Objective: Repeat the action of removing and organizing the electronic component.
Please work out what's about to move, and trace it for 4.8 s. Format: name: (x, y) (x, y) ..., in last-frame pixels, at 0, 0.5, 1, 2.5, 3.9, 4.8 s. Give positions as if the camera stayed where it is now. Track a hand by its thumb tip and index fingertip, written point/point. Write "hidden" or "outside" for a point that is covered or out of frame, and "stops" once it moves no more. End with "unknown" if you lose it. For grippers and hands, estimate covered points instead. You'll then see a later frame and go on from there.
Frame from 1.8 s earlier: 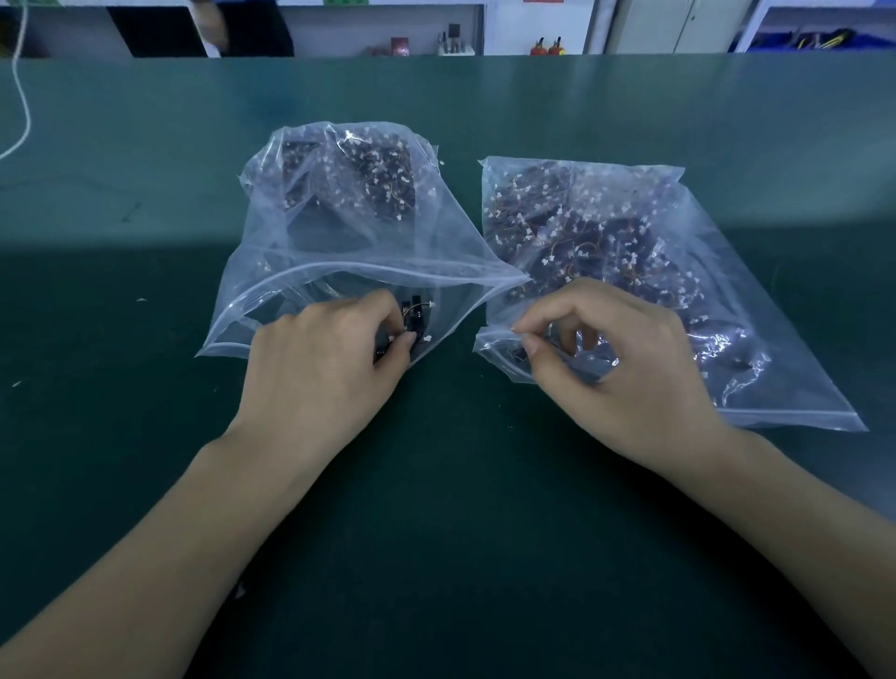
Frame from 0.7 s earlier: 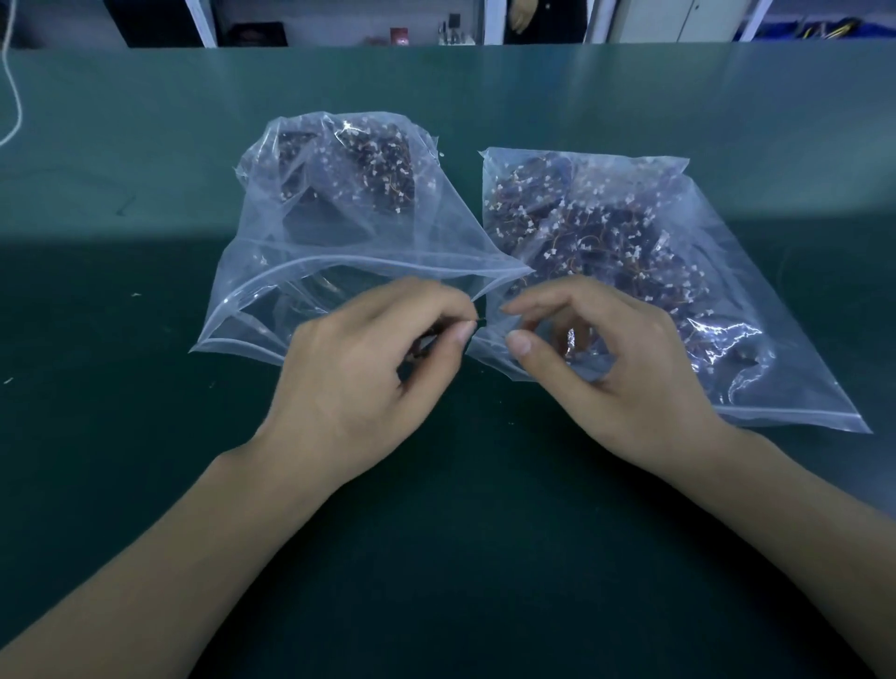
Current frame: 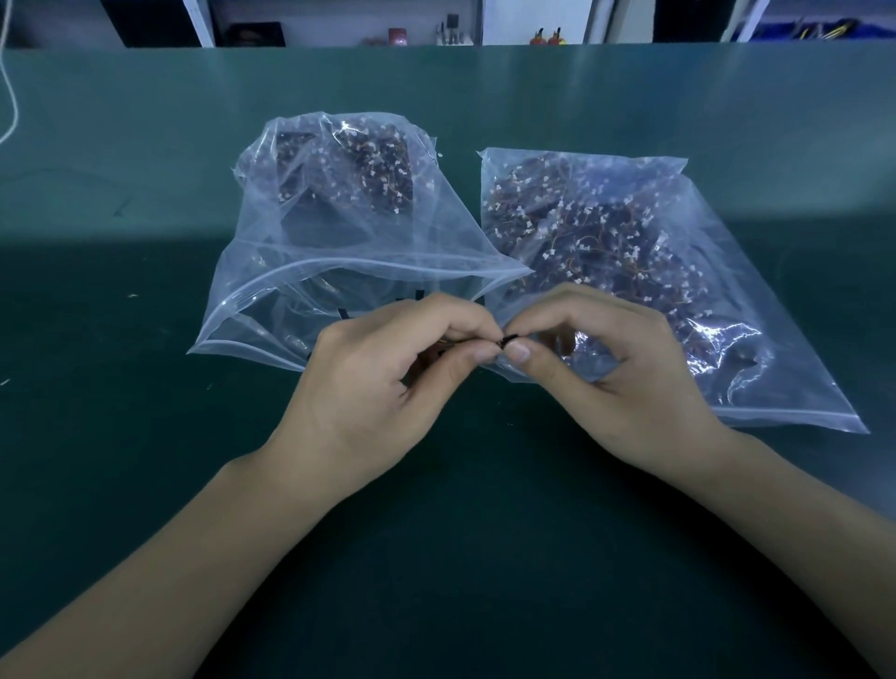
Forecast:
black strip component with wires and white plug: (498, 340) (486, 328) (488, 343) (481, 304) hidden hidden
left hand: (479, 339)/(482, 330) (460, 329)/(462, 342) (462, 344)/(461, 362) (445, 308)/(454, 295) (386, 304)/(377, 320) (421, 306)/(418, 311)
right hand: (511, 343)/(506, 346) (519, 331)/(518, 341) (519, 346)/(516, 355) (532, 377)/(507, 308) (535, 351)/(511, 317) (518, 356)/(509, 321)

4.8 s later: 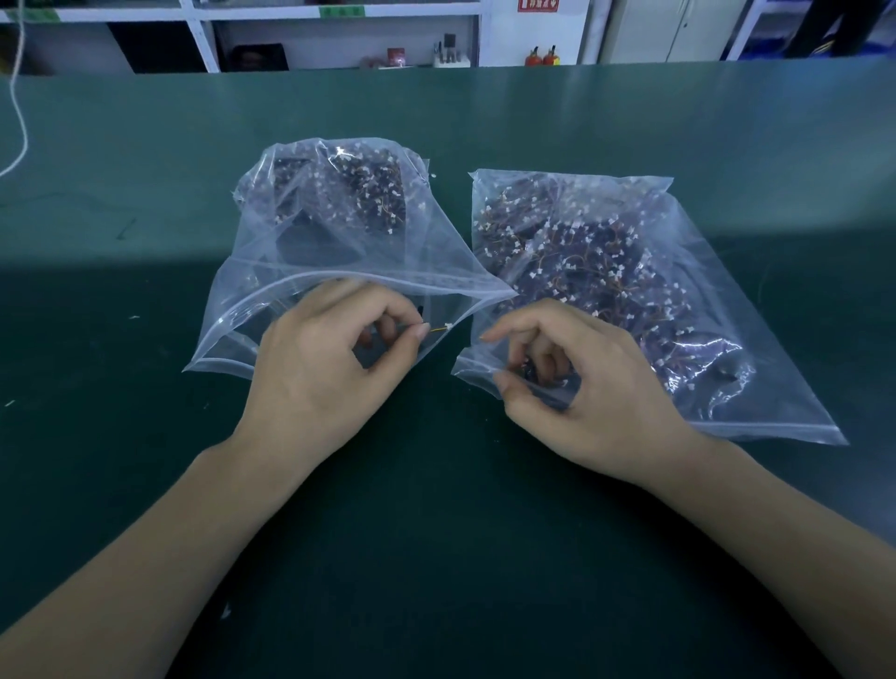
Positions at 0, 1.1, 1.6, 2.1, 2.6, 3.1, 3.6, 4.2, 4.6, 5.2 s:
black strip component with wires and white plug: (433, 329) (469, 346) (468, 346) (470, 352) (472, 347) (511, 380) (520, 384) (520, 381) hidden hidden
black strip component with wires and white plug: hidden hidden hidden hidden hidden hidden (395, 350) (400, 346) (405, 333) (502, 388)
left hand: (410, 326)/(407, 332) (447, 351)/(450, 361) (447, 351)/(447, 365) (447, 354)/(447, 369) (444, 351)/(444, 363) (473, 365)/(472, 368) (477, 391)/(491, 388) (400, 351)/(387, 357) (385, 326)/(385, 342) (475, 375)/(477, 382)
right hand: (502, 375)/(493, 341) (492, 351)/(491, 363) (491, 353)/(489, 363) (490, 360)/(489, 367) (510, 394)/(490, 344) (555, 361)/(534, 353) (546, 366)/(523, 358) (547, 372)/(524, 359) (531, 386)/(522, 362) (521, 378)/(522, 371)

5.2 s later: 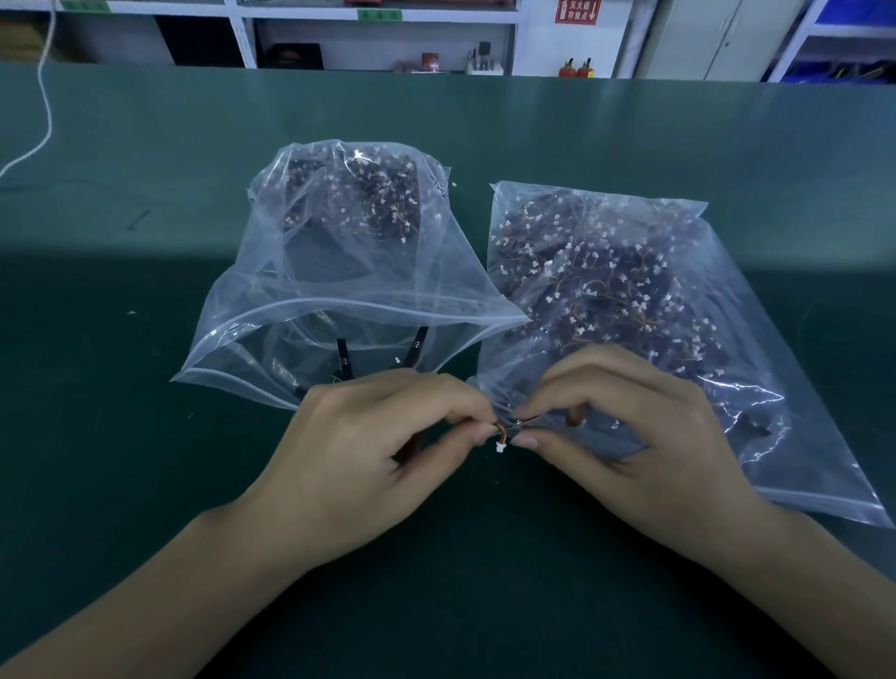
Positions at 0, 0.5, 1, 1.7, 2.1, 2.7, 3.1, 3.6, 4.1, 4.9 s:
black strip component with wires and white plug: (504, 428) (509, 421) (503, 422) (505, 422) (498, 402) (520, 412) (521, 416) hidden hidden hidden
black strip component with wires and white plug: hidden hidden hidden hidden hidden hidden hidden (380, 373) (385, 375) (504, 402)
left hand: (475, 411)/(477, 417) (484, 419)/(473, 418) (474, 415)/(471, 419) (473, 416)/(472, 420) (457, 388)/(470, 381) (472, 386)/(482, 407) (447, 392)/(443, 412) (403, 376)/(385, 369) (375, 380)/(381, 355) (466, 401)/(463, 395)
right hand: (526, 418)/(528, 409) (531, 413)/(538, 414) (528, 418)/(533, 416) (524, 419)/(534, 418) (523, 444)/(523, 390) (549, 409)/(537, 393) (549, 413)/(534, 395) (548, 411)/(534, 398) (547, 410)/(534, 400) (536, 412)/(531, 389)

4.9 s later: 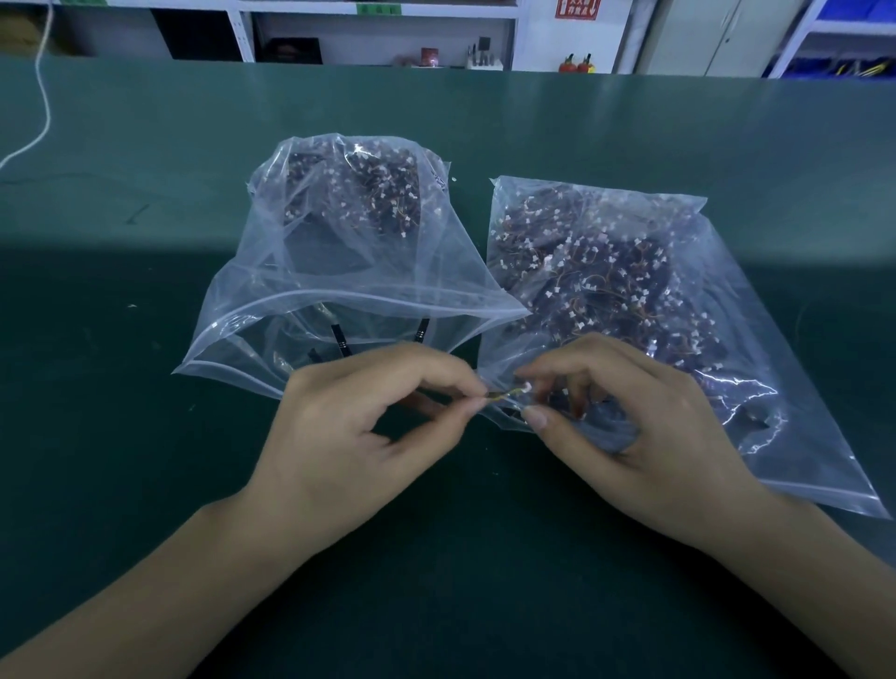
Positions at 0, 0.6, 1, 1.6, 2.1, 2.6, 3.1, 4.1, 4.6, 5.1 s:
black strip component with wires and white plug: (504, 393) (518, 403) (515, 407) (516, 407) (510, 390) (527, 399) hidden hidden hidden hidden
black strip component with wires and white plug: (421, 332) (421, 332) (421, 332) (421, 332) (421, 332) (421, 332) (421, 332) (413, 364) (517, 413) (508, 417)
left hand: (467, 393)/(464, 387) (488, 406)/(478, 402) (484, 411)/(467, 420) (482, 409)/(465, 423) (455, 377)/(471, 365) (467, 372)/(468, 400) (465, 389)/(466, 409) (403, 359)/(399, 362) (489, 425)/(491, 432) (471, 403)/(487, 390)
right hand: (536, 404)/(531, 381) (540, 396)/(542, 399) (536, 400)/(538, 402) (532, 401)/(536, 403) (540, 420)/(525, 378) (557, 388)/(544, 376) (548, 399)/(533, 385) (552, 402)/(534, 384) (536, 401)/(530, 369) (537, 400)/(532, 403)

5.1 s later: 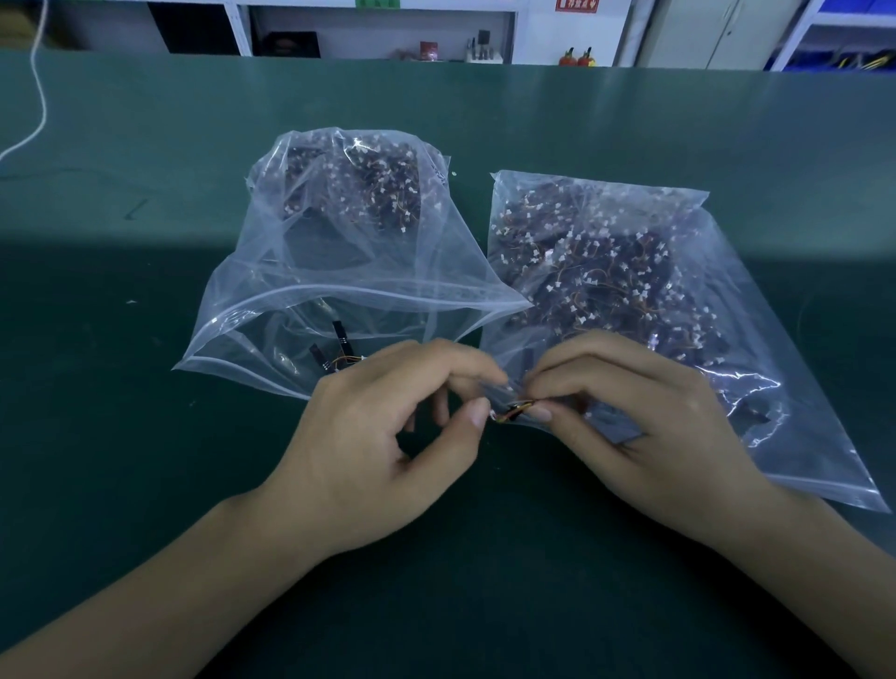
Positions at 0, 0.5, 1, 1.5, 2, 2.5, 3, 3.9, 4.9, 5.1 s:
black strip component with wires and white plug: (510, 410) (514, 423) (512, 415) (511, 416) (481, 412) (521, 399) (526, 398) hidden hidden hidden
black strip component with wires and white plug: hidden hidden hidden hidden hidden hidden hidden (393, 351) (524, 414) (525, 409)
left hand: (472, 397)/(488, 384) (494, 406)/(482, 419) (483, 396)/(475, 413) (484, 397)/(471, 415) (460, 399)/(446, 417) (492, 390)/(494, 397) (452, 377)/(444, 398) (382, 351)/(375, 357) (505, 413)/(522, 388) (505, 406)/(494, 385)
right hand: (538, 394)/(533, 397) (525, 408)/(527, 411) (531, 403)/(537, 409) (529, 402)/(533, 403) (564, 395)/(542, 375) (562, 382)/(548, 372) (557, 387)/(542, 379) (546, 413)/(563, 424) (539, 409)/(548, 388) (538, 419)/(543, 403)

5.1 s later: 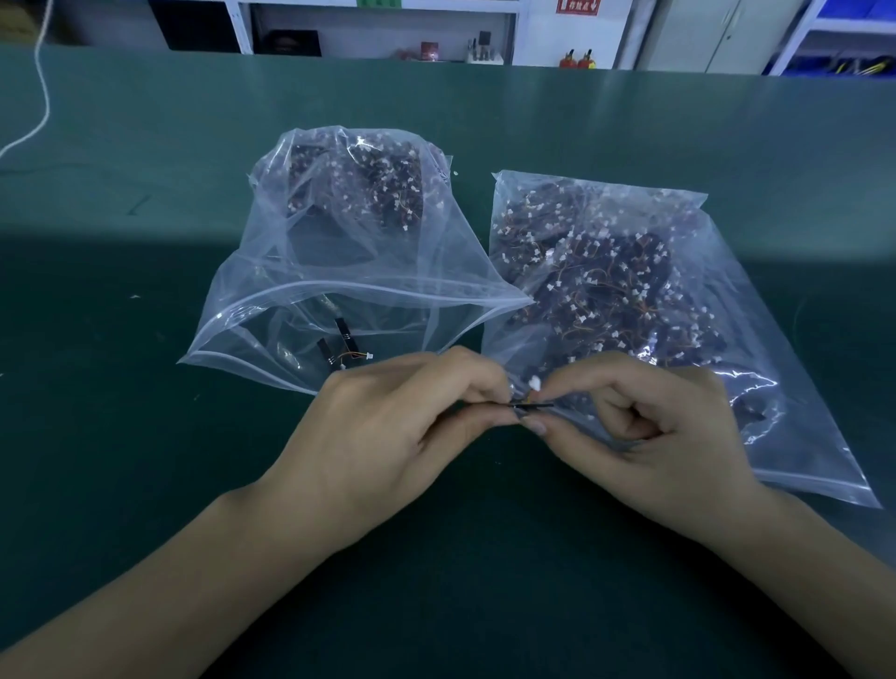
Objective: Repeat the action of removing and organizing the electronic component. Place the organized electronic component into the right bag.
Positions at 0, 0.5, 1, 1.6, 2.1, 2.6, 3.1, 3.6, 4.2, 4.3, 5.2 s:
black strip component with wires and white plug: (347, 337) (347, 337) (347, 337) (347, 337) (347, 337) (347, 337) (347, 337) (346, 334) (422, 334) (439, 348) (516, 399)
left hand: (508, 400)/(498, 380) (500, 397)/(480, 391) (498, 393)/(480, 393) (483, 377)/(476, 379) (476, 378)/(484, 378) (486, 366)/(491, 388) (476, 389)/(476, 405) (370, 337)/(344, 312) (397, 334)/(412, 326) (419, 342)/(425, 346) (494, 395)/(484, 392)
right hand: (540, 414)/(546, 398) (543, 398)/(551, 389) (543, 391)/(548, 388) (530, 412)/(539, 367) (564, 387)/(544, 376) (562, 382)/(542, 370) (556, 386)/(537, 372) (557, 386)/(538, 375) (520, 418)/(526, 382) (525, 409)/(528, 376) (540, 398)/(541, 394)

